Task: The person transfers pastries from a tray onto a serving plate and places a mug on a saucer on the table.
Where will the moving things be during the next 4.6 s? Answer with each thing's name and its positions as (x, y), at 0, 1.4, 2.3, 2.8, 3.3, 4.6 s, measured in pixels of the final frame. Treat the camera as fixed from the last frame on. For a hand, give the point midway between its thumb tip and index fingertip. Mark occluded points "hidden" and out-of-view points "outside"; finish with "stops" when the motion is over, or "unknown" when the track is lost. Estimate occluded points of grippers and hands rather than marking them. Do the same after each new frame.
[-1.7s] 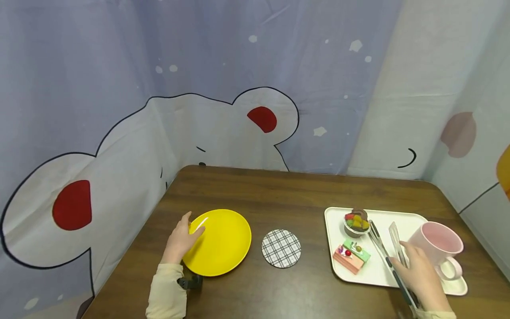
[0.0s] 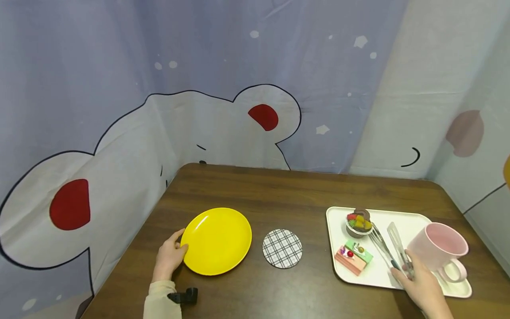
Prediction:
metal serving tongs: (398, 260) (402, 294) (392, 290) (393, 291) (383, 277) (315, 240)
pink cake slice: (350, 261) (350, 261) (349, 261) (349, 262) (343, 248) (282, 225)
right hand: (394, 257) (403, 299) (392, 297) (393, 295) (386, 284) (319, 245)

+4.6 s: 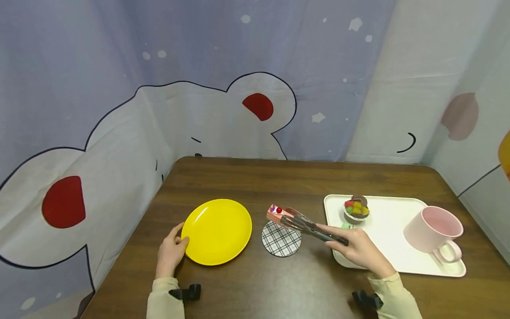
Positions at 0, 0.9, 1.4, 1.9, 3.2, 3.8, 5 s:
metal serving tongs: (315, 229) (263, 237) (261, 239) (269, 237) (331, 231) (363, 239) (389, 253)
pink cake slice: (280, 215) (228, 238) stops
right hand: (318, 233) (267, 238) (265, 240) (274, 236) (334, 235) (363, 244) (389, 259)

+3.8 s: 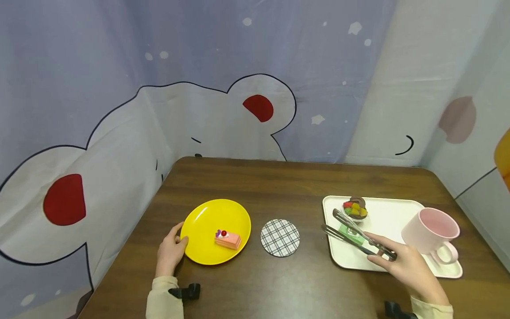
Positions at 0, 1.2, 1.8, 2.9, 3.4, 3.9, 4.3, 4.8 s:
metal serving tongs: (361, 239) (386, 254) (385, 258) (380, 252) (377, 255) (375, 249) (327, 244) (308, 231)
green cake slice: (351, 235) (351, 235) (351, 233) (338, 224) (339, 226) (336, 218) (291, 222) (270, 214)
right hand: (361, 244) (387, 260) (385, 265) (380, 259) (378, 261) (374, 254) (330, 248) (311, 235)

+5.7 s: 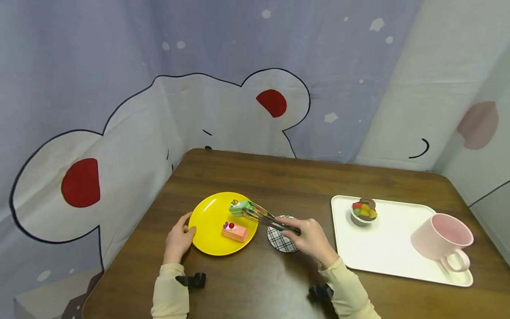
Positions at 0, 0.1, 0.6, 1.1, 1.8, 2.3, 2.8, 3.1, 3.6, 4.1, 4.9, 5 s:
metal serving tongs: (270, 221) (269, 222) (269, 224) (275, 220) (295, 207) (310, 210) (343, 215) (356, 221) (379, 234) (394, 247) (390, 248) (388, 247)
green cake slice: (241, 208) (240, 210) (241, 216) (245, 221) stops
right hand: (275, 225) (274, 226) (273, 228) (280, 223) (300, 220) (314, 221) (341, 224) (355, 228) (379, 239) (393, 252) (390, 250) (388, 248)

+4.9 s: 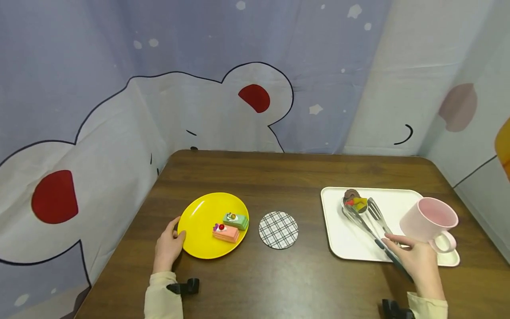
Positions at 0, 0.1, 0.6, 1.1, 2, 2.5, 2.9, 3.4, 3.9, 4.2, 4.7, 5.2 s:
metal serving tongs: (381, 237) (378, 235) (371, 229) (367, 225) (363, 223) (347, 222) (323, 220) (296, 213) (275, 211) (264, 209) (252, 209) (244, 208)
fruit-topped cupcake: (355, 203) (355, 203) (354, 200) (353, 199) (351, 196) (332, 196) (306, 197) (277, 194) (257, 193) (245, 193) (232, 198) (223, 200)
right hand: (381, 238) (378, 237) (366, 228) (362, 228) (357, 228) (341, 229) (321, 228) (298, 222) (279, 218) (266, 216) (255, 216) (253, 216)

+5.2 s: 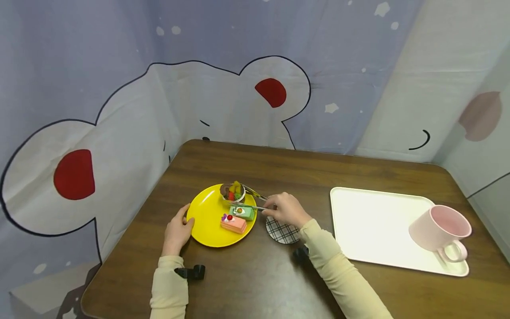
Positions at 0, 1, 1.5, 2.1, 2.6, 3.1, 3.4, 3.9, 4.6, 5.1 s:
metal serving tongs: (253, 201) (248, 200) (248, 198) (248, 195) (250, 197) (258, 192) (270, 189) (286, 187) (318, 196) (341, 205)
right hand: (260, 210) (253, 200) (251, 199) (252, 196) (257, 199) (264, 202) (273, 197) (289, 197) (321, 206) (342, 214)

